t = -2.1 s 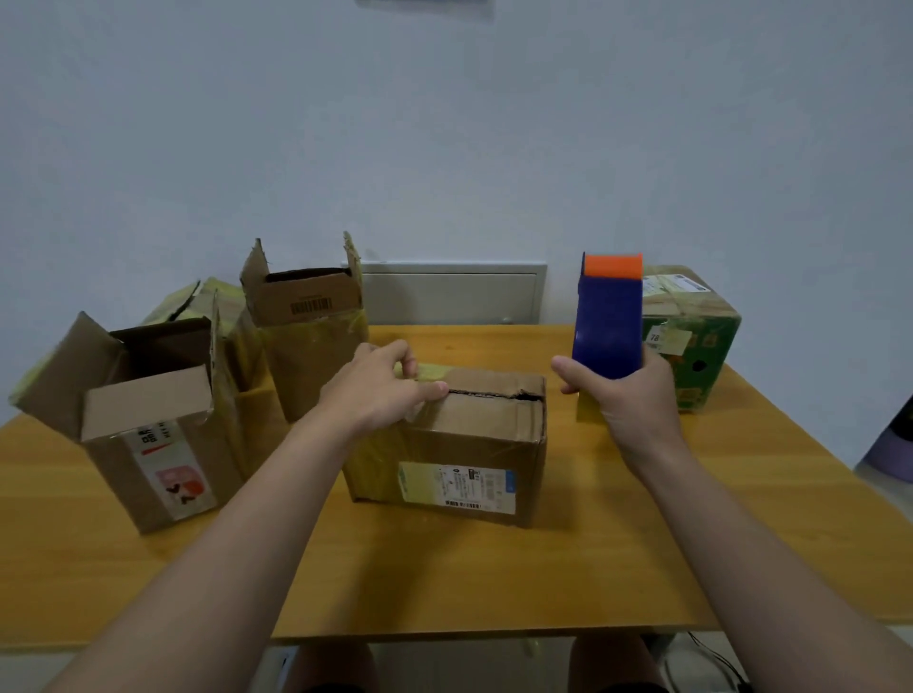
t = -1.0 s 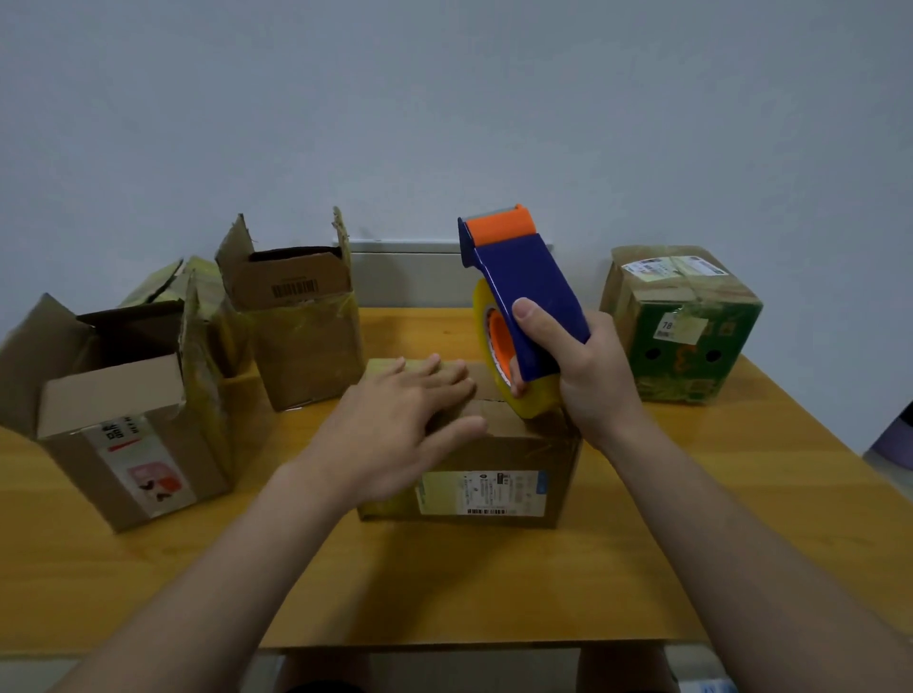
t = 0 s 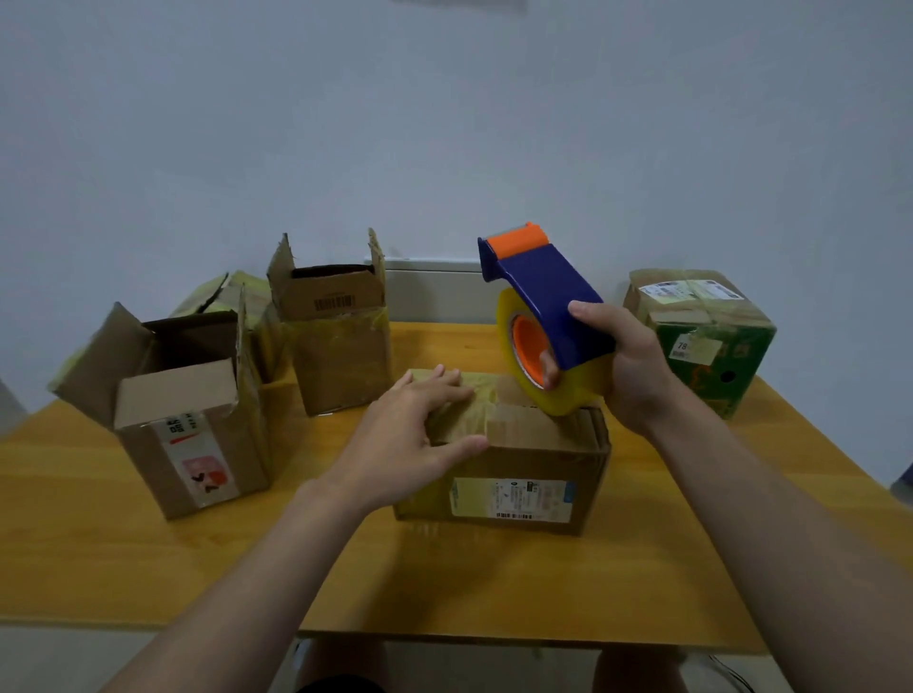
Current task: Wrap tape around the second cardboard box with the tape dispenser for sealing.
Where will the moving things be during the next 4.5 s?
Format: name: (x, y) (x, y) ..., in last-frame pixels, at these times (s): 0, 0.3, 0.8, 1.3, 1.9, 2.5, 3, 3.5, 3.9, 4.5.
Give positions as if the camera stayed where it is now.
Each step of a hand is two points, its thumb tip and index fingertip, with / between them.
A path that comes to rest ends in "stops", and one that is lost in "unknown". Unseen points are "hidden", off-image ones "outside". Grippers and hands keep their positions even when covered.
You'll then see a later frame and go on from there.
blue and orange tape dispenser with tape roll: (549, 319) (553, 315) (555, 337) (542, 340) (538, 340) (567, 325) (562, 336) (551, 332) (562, 336) (553, 321)
left hand: (488, 437)/(474, 378) (500, 435)/(475, 381) (425, 328)/(443, 329) (447, 300)/(454, 322) (435, 313)/(467, 328) (480, 317)/(501, 318) (475, 331)/(476, 324) (473, 360)/(483, 340) (473, 366)/(482, 358) (453, 354)/(467, 336)
right hand: (568, 303)/(530, 319) (589, 282)/(530, 299) (571, 297)/(535, 336) (554, 295)/(530, 346) (544, 292)/(522, 341) (588, 268)/(566, 317) (585, 277)/(553, 324) (578, 277)/(524, 312) (572, 281)/(529, 333) (575, 274)/(541, 326)

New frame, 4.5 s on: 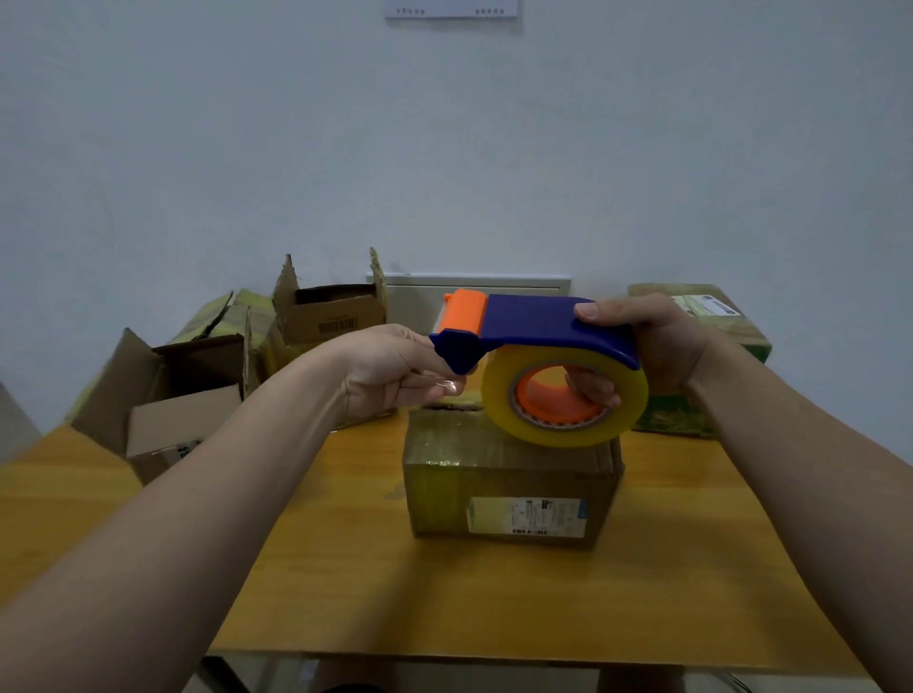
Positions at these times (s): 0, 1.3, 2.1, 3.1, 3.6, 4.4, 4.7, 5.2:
blue and orange tape dispenser with tape roll: (549, 356) (599, 375) (591, 383) (564, 376) (558, 378) (554, 380) (557, 381) (554, 391)
left hand: (454, 385)/(467, 368) (404, 376)/(408, 381) (412, 375)/(414, 375) (401, 413)/(404, 412) (396, 440)/(399, 436) (410, 426)/(411, 381) (489, 429)/(465, 383) (473, 498)/(469, 393)
right hand: (569, 313)/(538, 359) (590, 338)/(577, 379) (578, 346)/(568, 382) (556, 351)/(553, 378) (546, 355)/(550, 384) (527, 354)/(538, 383) (539, 346)/(549, 387) (538, 346)/(543, 398)

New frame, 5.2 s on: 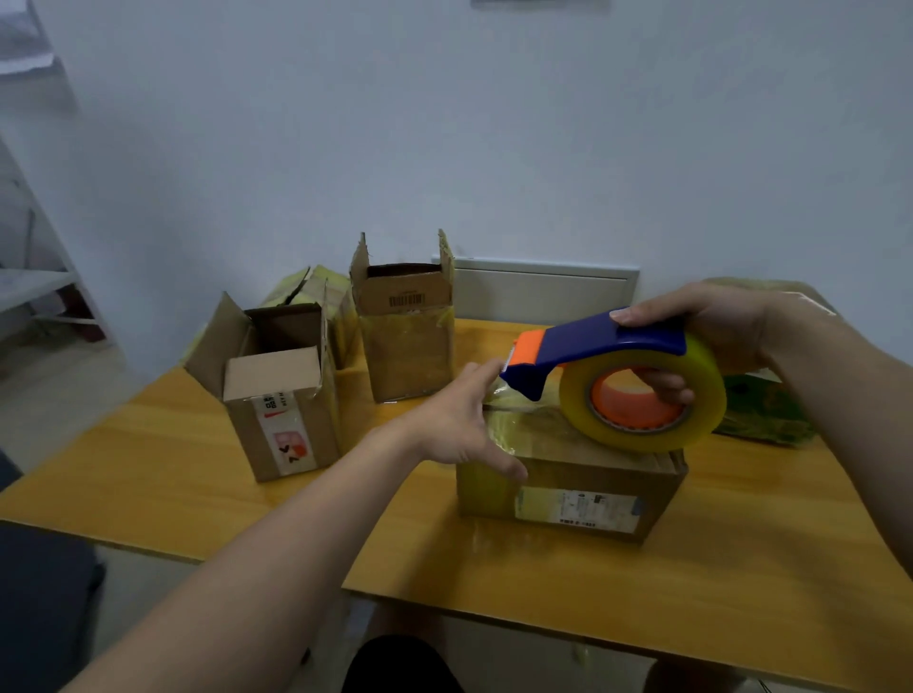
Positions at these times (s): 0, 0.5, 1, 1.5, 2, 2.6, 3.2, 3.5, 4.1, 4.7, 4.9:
blue and orange tape dispenser with tape roll: (623, 370) (568, 371) (610, 368) (609, 371) (655, 373) (699, 386) (766, 401) (766, 416) (804, 462) (802, 469) (829, 479)
closed brown cardboard box with white and blue label: (566, 463) (515, 473) (518, 472) (517, 472) (519, 472) (524, 471) (537, 476) (536, 472) (541, 474) (552, 469) (552, 469)
left hand: (530, 472)/(532, 372) (477, 471)/(490, 371) (468, 472)/(488, 382) (474, 476)/(495, 371) (506, 474)/(508, 379) (520, 478)/(549, 374) (588, 438)/(552, 406) (618, 447)/(592, 393) (617, 453)/(592, 394) (671, 502)/(660, 401) (668, 493)/(659, 398)
right hand: (610, 324)/(611, 378) (565, 335)/(557, 384) (610, 330)/(592, 374) (599, 336)/(587, 376) (655, 344)/(635, 376) (704, 355)/(668, 390) (769, 366)/(724, 402) (775, 383)/(731, 416) (815, 438)/(757, 456) (820, 454)/(756, 466) (848, 453)/(776, 470)

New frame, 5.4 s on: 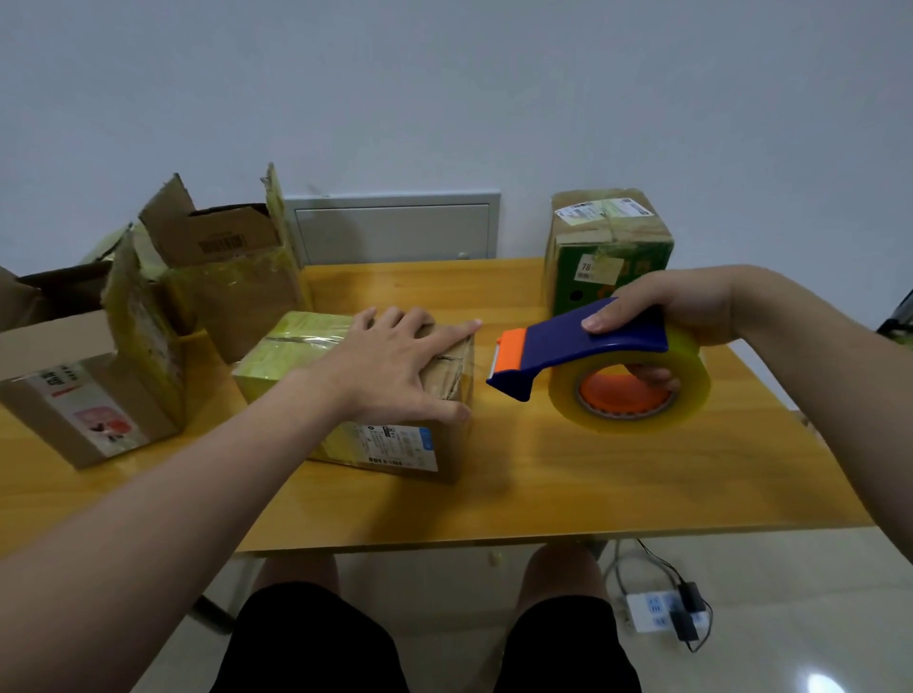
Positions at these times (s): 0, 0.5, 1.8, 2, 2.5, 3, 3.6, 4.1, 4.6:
blue and orange tape dispenser with tape roll: (609, 357) (567, 334) (497, 219) (434, 198) (396, 242) (397, 245) (406, 249) (516, 229) (554, 249)
closed brown cardboard box with white and blue label: (361, 396) (357, 397) (355, 404) (366, 402) (369, 401) (376, 407) (370, 405) (360, 399) (357, 398)
left hand: (470, 403)/(477, 313) (475, 410)/(475, 315) (418, 308)/(421, 283) (346, 314)/(329, 308) (312, 323)/(327, 311) (382, 334)/(373, 324) (395, 328)/(399, 297) (482, 340)/(482, 333) (481, 351)/(475, 367)
right hand: (584, 338)/(583, 368) (505, 315)/(533, 345) (486, 191)/(489, 238) (428, 178)/(421, 223) (400, 234)/(386, 249) (400, 240)/(390, 256) (398, 262)/(397, 262) (485, 244)/(491, 245) (549, 242)/(542, 249)

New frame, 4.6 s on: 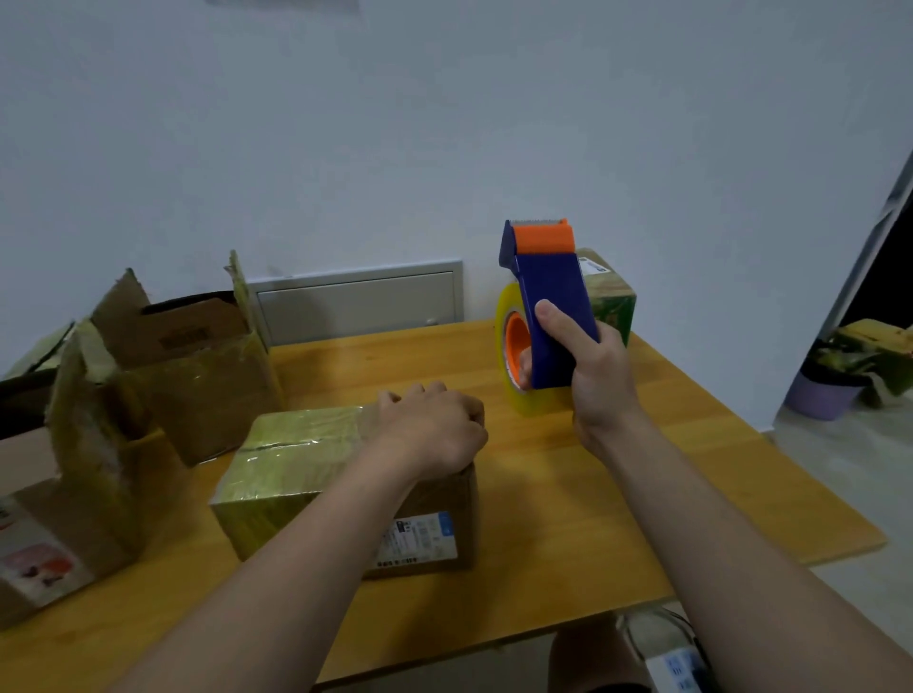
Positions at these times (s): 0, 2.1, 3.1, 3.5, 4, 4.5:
blue and orange tape dispenser with tape roll: (542, 316) (433, 417) (359, 392) (357, 384) (379, 380) (375, 408)
closed brown cardboard box with white and blue label: (349, 490) (331, 524) stops
left hand: (477, 422)/(473, 440) (310, 355)/(304, 301) (218, 375)/(242, 342) (211, 344)/(256, 337) (247, 364)/(256, 336) (258, 402)/(267, 373)
right hand: (539, 311)/(528, 316) (443, 338)/(408, 421) (383, 370)/(364, 403) (396, 367)/(365, 393) (394, 360)/(374, 389) (357, 352)/(359, 407)

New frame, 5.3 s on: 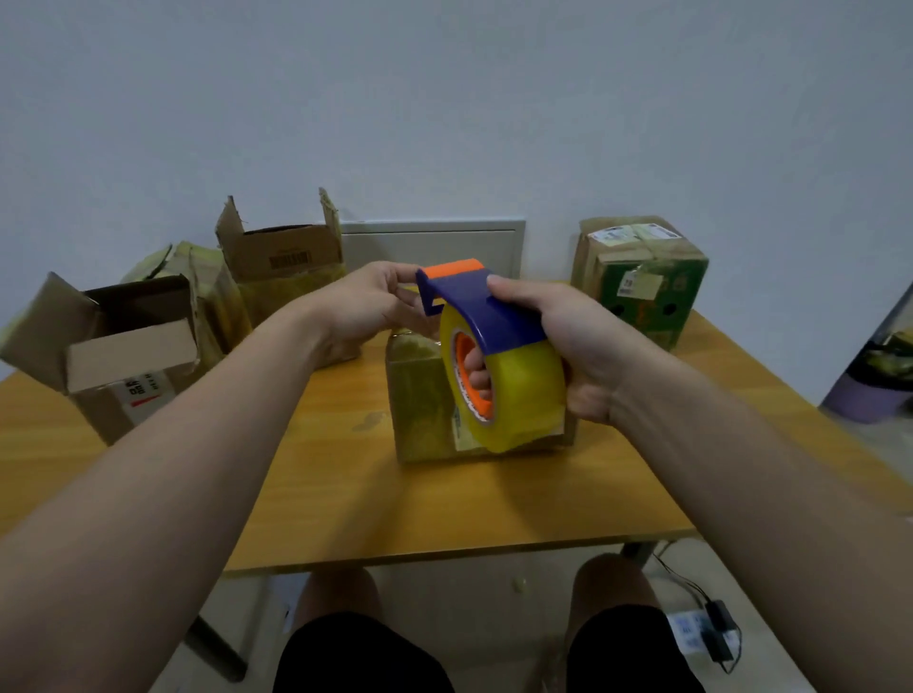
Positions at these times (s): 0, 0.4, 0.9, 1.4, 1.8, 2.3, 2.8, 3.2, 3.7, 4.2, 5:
blue and orange tape dispenser with tape roll: (495, 351) (498, 316) (498, 306) (511, 279) (496, 245) (540, 247) (588, 291) (589, 305) (579, 322) (577, 339) (549, 336)
closed brown cardboard box with white and blue label: (464, 399) (441, 372) (437, 364) (443, 349) stops
left hand: (425, 335)/(449, 302) (432, 306)/(439, 274) (421, 309)/(430, 273) (427, 298)/(431, 267) (401, 259)/(413, 233) (396, 257)/(393, 236) (390, 289)/(396, 281) (389, 300)/(397, 289) (397, 329)/(395, 319) (403, 332)/(401, 327) (372, 340)/(392, 324)
right hand: (484, 287)/(464, 339) (496, 271)/(488, 312) (496, 257)/(482, 298) (510, 233)/(496, 272) (501, 191)/(476, 238) (545, 189)/(510, 246) (596, 242)/(559, 301) (590, 256)/(540, 299) (566, 290)/(557, 330) (563, 313)/(556, 351) (530, 313)/(539, 349)

